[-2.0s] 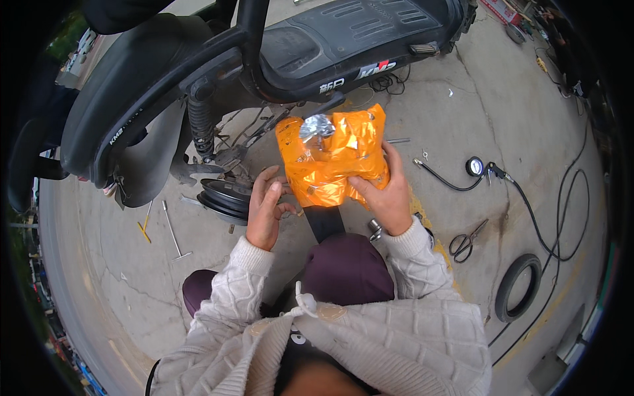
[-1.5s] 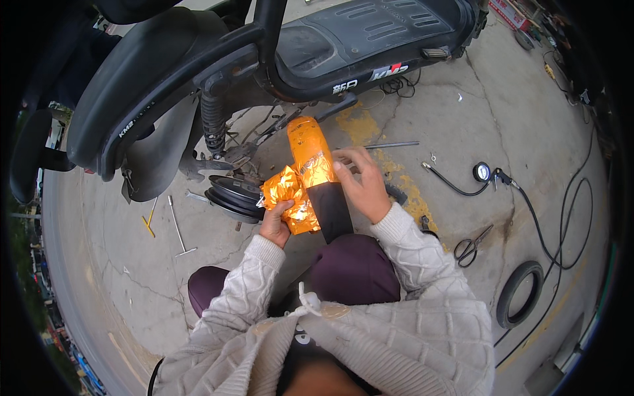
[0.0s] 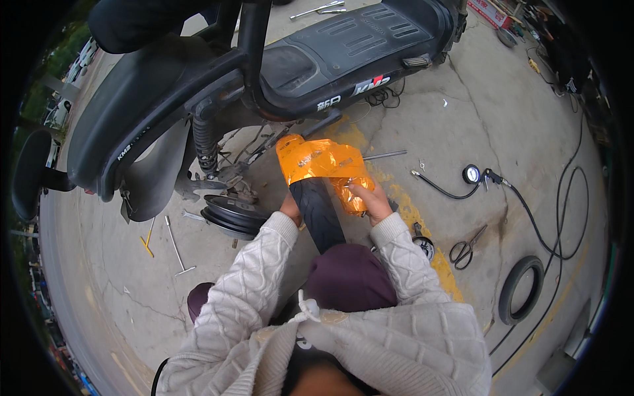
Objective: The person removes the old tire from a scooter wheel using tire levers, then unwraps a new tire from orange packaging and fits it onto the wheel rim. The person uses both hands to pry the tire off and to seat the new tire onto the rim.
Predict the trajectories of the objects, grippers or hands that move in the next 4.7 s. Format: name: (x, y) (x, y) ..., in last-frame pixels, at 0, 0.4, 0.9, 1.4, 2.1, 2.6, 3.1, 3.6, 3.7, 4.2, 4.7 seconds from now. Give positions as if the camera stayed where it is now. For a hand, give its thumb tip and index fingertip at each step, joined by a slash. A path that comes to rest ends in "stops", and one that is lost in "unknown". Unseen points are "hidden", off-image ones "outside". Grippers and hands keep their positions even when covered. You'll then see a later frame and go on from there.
orange foil wrapper: (335, 170) (245, 174) (314, 163) (332, 157) (316, 177) (295, 198) (231, 224) (273, 180) (275, 176) (291, 179) (330, 182)
left hand: (304, 183)/(307, 181) (241, 177)/(234, 156) (307, 180)/(312, 176) (285, 145)/(293, 146) (295, 219)/(291, 193) (256, 207)/(253, 173) (208, 221)/(222, 204) (275, 196)/(280, 191) (276, 189)/(285, 189) (273, 178)/(277, 167) (287, 187)/(274, 167)
right hand: (350, 185)/(352, 174) (265, 213)/(269, 161) (331, 180)/(322, 186) (349, 171)/(352, 153) (336, 186)/(349, 152) (311, 242)/(323, 186) (254, 255)/(244, 215) (307, 193)/(293, 185) (309, 197)/(297, 181) (299, 209)/(317, 178) (353, 206)/(366, 158)

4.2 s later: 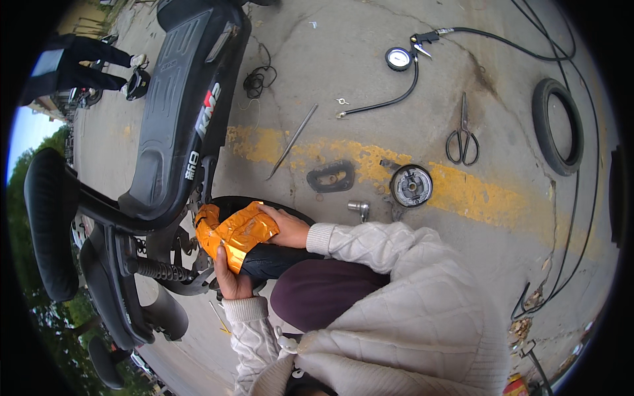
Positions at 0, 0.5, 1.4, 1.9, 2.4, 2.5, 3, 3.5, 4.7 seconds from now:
orange foil wrapper: (240, 230) (243, 224) (250, 234) (224, 206) (225, 271) (248, 258) (232, 196) (214, 197) (168, 344)
left hand: (213, 253)/(218, 235) (221, 255)/(213, 240) (257, 238)/(251, 229) (225, 249)/(227, 239) (221, 271)/(211, 265) (243, 258)/(233, 254) (278, 212)/(274, 208) (207, 232)/(202, 228) (182, 367)/(172, 328)
right hand: (265, 245)/(261, 206) (269, 232)/(242, 184) (261, 219)/(264, 211) (246, 218)/(232, 172) (232, 226)/(224, 210) (257, 208)/(258, 198) (286, 214)/(284, 199) (241, 201)/(217, 181) (198, 341)/(176, 349)

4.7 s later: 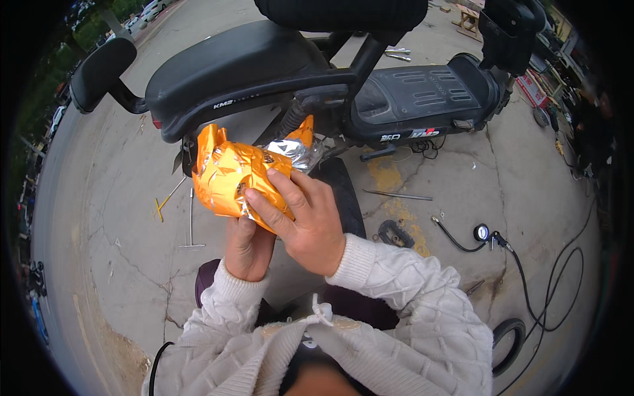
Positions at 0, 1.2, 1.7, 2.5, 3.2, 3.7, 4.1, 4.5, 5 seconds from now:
new black tire: (337, 193) (365, 220) (446, 293) (473, 349) (455, 346) stops
orange foil wrapper: (241, 178) (113, 219) (191, 179) (377, 221) (374, 251) (340, 243) (338, 296) (355, 264) (364, 269)
left hand: (239, 216)/(251, 173) (146, 175)/(171, 138) (185, 136)/(216, 116) (339, 209)/(372, 188) (365, 264)/(389, 237) (326, 237)/(332, 202) (347, 292)/(365, 282) (361, 261)/(363, 247) (362, 273)/(367, 248)
right hand: (275, 216)/(254, 195) (371, 226)/(395, 185) (485, 324)/(497, 317) (444, 340)/(471, 332) (367, 323)/(367, 301) (351, 324)/(357, 316) (356, 324)/(363, 316) (355, 284)/(354, 277) (365, 287)/(350, 277)

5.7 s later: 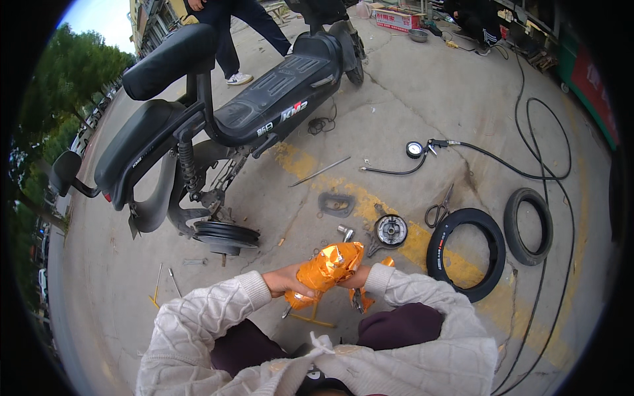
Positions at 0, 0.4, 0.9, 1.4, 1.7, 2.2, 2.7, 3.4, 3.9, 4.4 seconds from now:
orange foil wrapper: (325, 271) (327, 262) (347, 289) (276, 217) (283, 228) (309, 235) (312, 258) (327, 277) (318, 226) (326, 224)
left hand: (311, 295)/(327, 271) (317, 297)/(333, 263) (322, 313)/(340, 274) (277, 235)/(267, 211) (279, 246)/(266, 227) (302, 264)/(302, 232) (294, 277)/(308, 247) (303, 283)/(310, 257) (307, 247)/(302, 218) (313, 239)/(313, 220)
right hand: (322, 282)/(312, 274) (319, 276)/(311, 267) (334, 252)/(334, 242) (332, 257)/(333, 256) (324, 267)/(326, 263) (325, 261)/(323, 256) (345, 246)/(343, 240) (330, 247)/(329, 243) (316, 248)/(313, 244) (326, 243)/(325, 241)

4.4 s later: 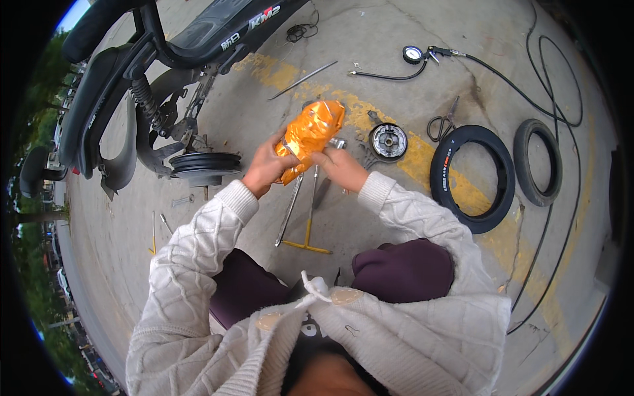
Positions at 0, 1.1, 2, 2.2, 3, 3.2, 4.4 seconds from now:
left hand: (295, 156)/(294, 133) (305, 158)/(295, 149) (310, 148)/(308, 143) (308, 150)/(301, 143) (309, 151)/(300, 144) (307, 150)/(293, 140) (305, 153)/(289, 138)
right hand: (311, 159)/(311, 156) (307, 152)/(308, 144) (322, 125)/(323, 115) (315, 140)/(316, 123) (323, 143)/(314, 126) (324, 145)/(314, 129) (317, 151)/(318, 140)

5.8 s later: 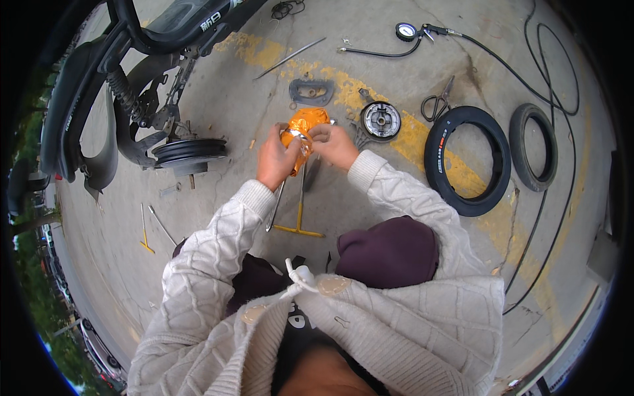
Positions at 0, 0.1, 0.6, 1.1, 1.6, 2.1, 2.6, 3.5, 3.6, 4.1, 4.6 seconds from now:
new black tire: (468, 160) (468, 160) (468, 160) (468, 160) (468, 160) (468, 160) (486, 154) (446, 141) (452, 144) (472, 141) (454, 128)
orange foil wrapper: (303, 137) (305, 137) (302, 126) (311, 136) (314, 118) (486, 108) (516, 86) stops
left hand: (297, 138)/(284, 127) (294, 138)/(287, 129) (287, 130)/(280, 123) (285, 134)/(280, 129) (293, 126)/(306, 128) (334, 174)/(334, 172) (348, 146)/(347, 143) (414, 157)/(424, 106) (421, 159)/(433, 108) (461, 145)/(477, 102) (468, 132)/(473, 83)
right hand: (312, 144)/(308, 135) (315, 147)/(305, 140) (308, 139)/(304, 128) (297, 147)/(295, 145) (339, 135)/(342, 119) (477, 135)/(467, 127) (474, 130)/(470, 127) (374, 147)/(371, 127) (376, 144)/(375, 125) (446, 138)/(439, 126) (446, 143)/(458, 125)

